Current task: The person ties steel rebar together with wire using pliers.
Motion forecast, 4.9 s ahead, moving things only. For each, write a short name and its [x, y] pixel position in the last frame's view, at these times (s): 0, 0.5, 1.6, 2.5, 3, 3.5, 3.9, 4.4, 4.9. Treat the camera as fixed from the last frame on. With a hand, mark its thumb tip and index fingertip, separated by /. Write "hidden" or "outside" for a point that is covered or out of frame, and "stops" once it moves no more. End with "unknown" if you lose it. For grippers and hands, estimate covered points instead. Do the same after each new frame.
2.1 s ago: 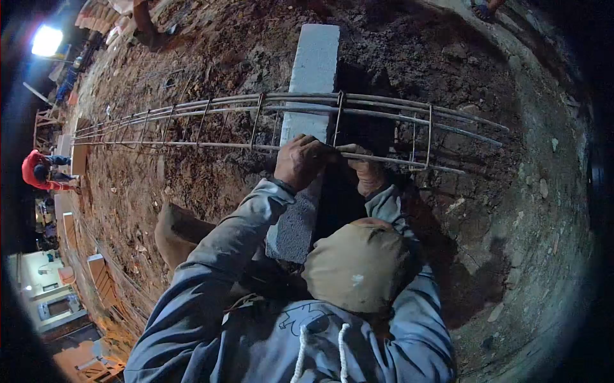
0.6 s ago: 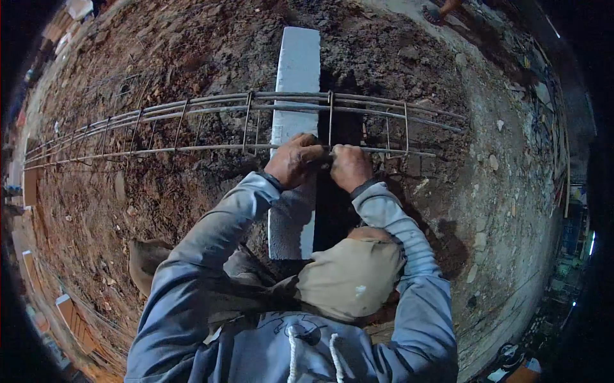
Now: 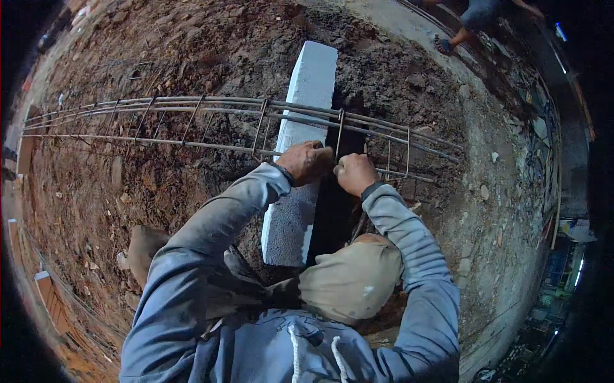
long-handled steel pliers: [360, 224] [360, 224] [360, 224] [360, 224] [360, 224] [360, 224] [360, 224] [365, 219] [370, 216]
thin piece of tie wire: [335, 167] [338, 161] [341, 172] [341, 196] [341, 189] [334, 181] [329, 175] [329, 175] [334, 173]
left hand: [328, 170]/[328, 160] [331, 164]/[324, 158] [322, 182]/[334, 160] [321, 156]/[323, 145] [338, 161]/[348, 172] [341, 164]/[339, 176] [389, 204]/[378, 210] [370, 205]/[365, 211] [330, 174]/[331, 181]
right hand: [339, 169]/[342, 170] [343, 164]/[347, 164] [350, 179]/[350, 186] [351, 208]/[345, 215] [394, 218]/[402, 210] [397, 207]/[395, 206] [381, 239]/[376, 238] [348, 244]/[350, 237] [361, 238]/[370, 234]

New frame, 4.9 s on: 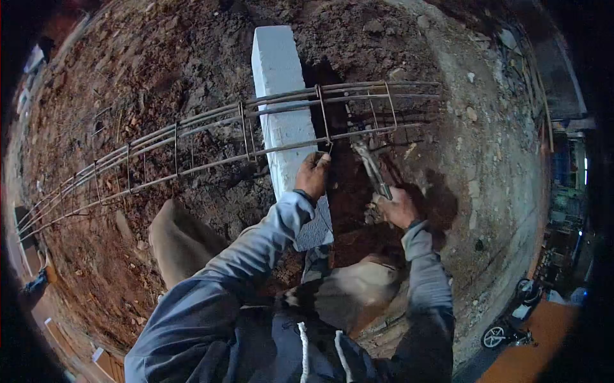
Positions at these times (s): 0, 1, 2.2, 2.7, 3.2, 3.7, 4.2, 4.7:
long-handled steel pliers: [374, 174] [362, 165] [345, 180] [343, 172] [357, 185] [356, 180] [361, 178] [357, 173]
left hand: [328, 153]/[331, 158] [326, 157]/[335, 155] [325, 177]/[335, 191] [343, 172]/[340, 190] [362, 153]/[361, 177] [349, 154]/[348, 171] [354, 150]/[355, 166] [359, 158]/[355, 165]
right hand: [375, 200]/[381, 192] [385, 193]/[370, 161] [348, 210]/[356, 207] [355, 201]/[358, 185] [386, 202]/[385, 200] [374, 196]/[377, 203] [371, 210]/[390, 187] [376, 195]/[381, 195]

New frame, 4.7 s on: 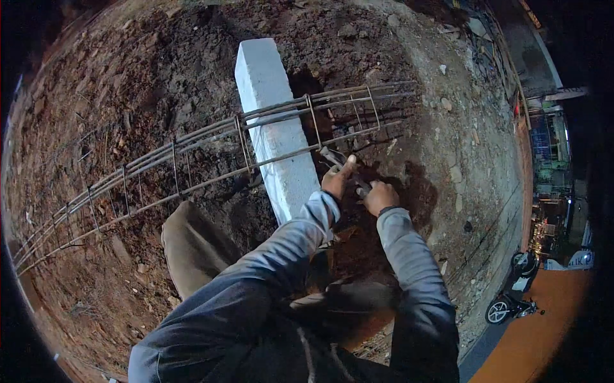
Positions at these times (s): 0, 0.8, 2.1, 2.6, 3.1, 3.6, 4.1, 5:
long-handled steel pliers: [349, 172] [329, 220] [303, 193] [316, 199] stops
thin piece of tie wire: hidden hidden hidden [325, 179] [274, 216] [266, 197] [258, 169] [264, 167]
left hand: [351, 158]/[346, 165] [310, 221]/[316, 225] [112, 297]/[101, 299] [172, 172]/[171, 169] [249, 169]/[241, 166] [249, 168]/[239, 168] [248, 168]/[245, 152] [262, 172]/[261, 162]
right hand: [369, 191]/[373, 190] [338, 246]/[341, 246] [308, 218]/[321, 197] [345, 191]/[342, 192] [277, 231]/[276, 219] [271, 210]/[269, 202] [257, 184]/[253, 182] [251, 183]/[252, 174]

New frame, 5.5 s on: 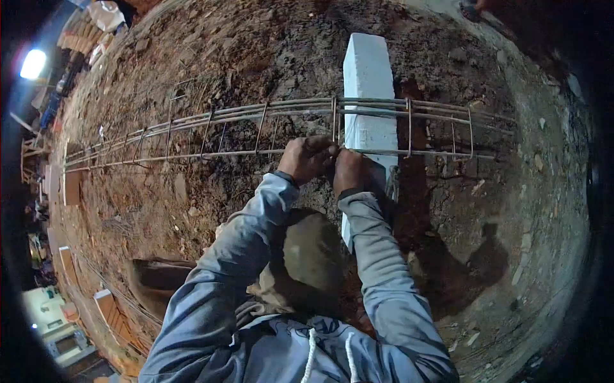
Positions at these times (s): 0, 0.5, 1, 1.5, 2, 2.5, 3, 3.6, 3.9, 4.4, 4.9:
long-handled steel pliers: [392, 191] [392, 191] [392, 191] [392, 191] [392, 191] [392, 191] [392, 203] [355, 197] [350, 200] [346, 189] [337, 202]
thin piece of tie wire: [339, 146] hidden hidden hidden hidden [339, 167] [337, 164] [334, 162] [334, 161] hidden hidden
left hand: [331, 154]/[332, 149] [322, 154]/[330, 152] [325, 151]/[333, 149] [328, 145]/[330, 148] [326, 153]/[335, 152] [334, 157]/[342, 162] [335, 163]/[332, 160] [328, 161]/[326, 162] [328, 163]/[327, 168] [330, 171]/[333, 172] [352, 177]/[344, 181]
right hand: [335, 156]/[339, 158] [333, 154]/[340, 159] [330, 152]/[338, 157] [334, 157]/[338, 160] [326, 153]/[332, 153] [336, 188]/[341, 191] [384, 220]/[405, 197] [354, 213]/[350, 202] [347, 207]/[344, 197] [340, 194]/[342, 196] [324, 227]/[344, 209]

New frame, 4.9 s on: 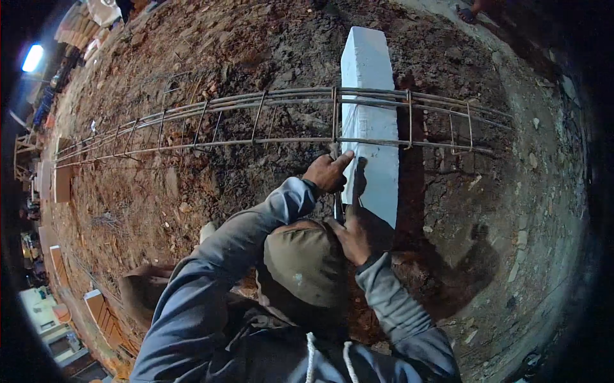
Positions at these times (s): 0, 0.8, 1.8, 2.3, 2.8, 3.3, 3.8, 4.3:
long-handled steel pliers: [339, 191] [352, 189] [358, 184] [345, 186] [341, 196] [330, 188] [348, 208] [371, 149]
left hand: [354, 167]/[344, 171] [356, 154]/[357, 175] [357, 156]/[363, 170] [356, 154]/[355, 170] [348, 162]/[355, 177] [318, 157]/[320, 174] [345, 174]/[339, 189] [271, 192]/[264, 199]
right hand: [325, 218]/[345, 201] [340, 221]/[364, 208] [368, 213]/[379, 207] [335, 217]/[351, 212] [323, 205]/[332, 197] [317, 207]/[318, 214] [335, 231]/[347, 229] [353, 157]/[385, 150]

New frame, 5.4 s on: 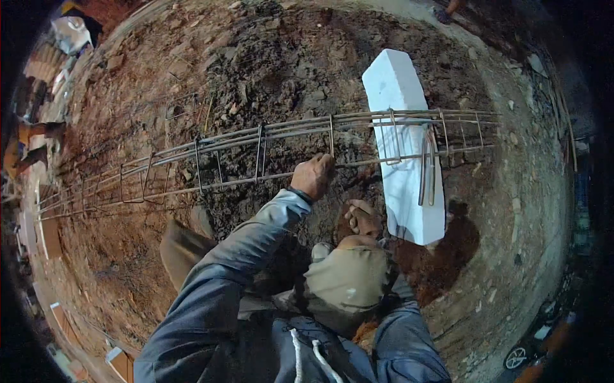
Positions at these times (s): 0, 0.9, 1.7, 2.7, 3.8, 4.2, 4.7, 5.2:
long-handled steel pliers: [428, 165] [428, 165] [428, 165] [428, 165] [428, 165] [428, 165] [424, 166] [363, 197]
thin piece of tie wire: hidden [344, 164] [347, 169] [336, 169] [348, 166] [347, 189] [343, 183] [339, 177]
left hand: [328, 169]/[329, 160] [339, 171]/[339, 159] [348, 172]/[345, 164] [333, 171]/[337, 168] [338, 170]/[335, 172] [342, 174]/[349, 179] [340, 180]/[336, 179] [336, 185]/[333, 188]
right hand: [361, 208]/[345, 207] [344, 169]/[340, 168] [349, 176]/[349, 173] [338, 170]/[345, 172] [360, 163]/[363, 165] [363, 206]/[362, 205] [417, 185]/[429, 167] [363, 219]/[368, 202]

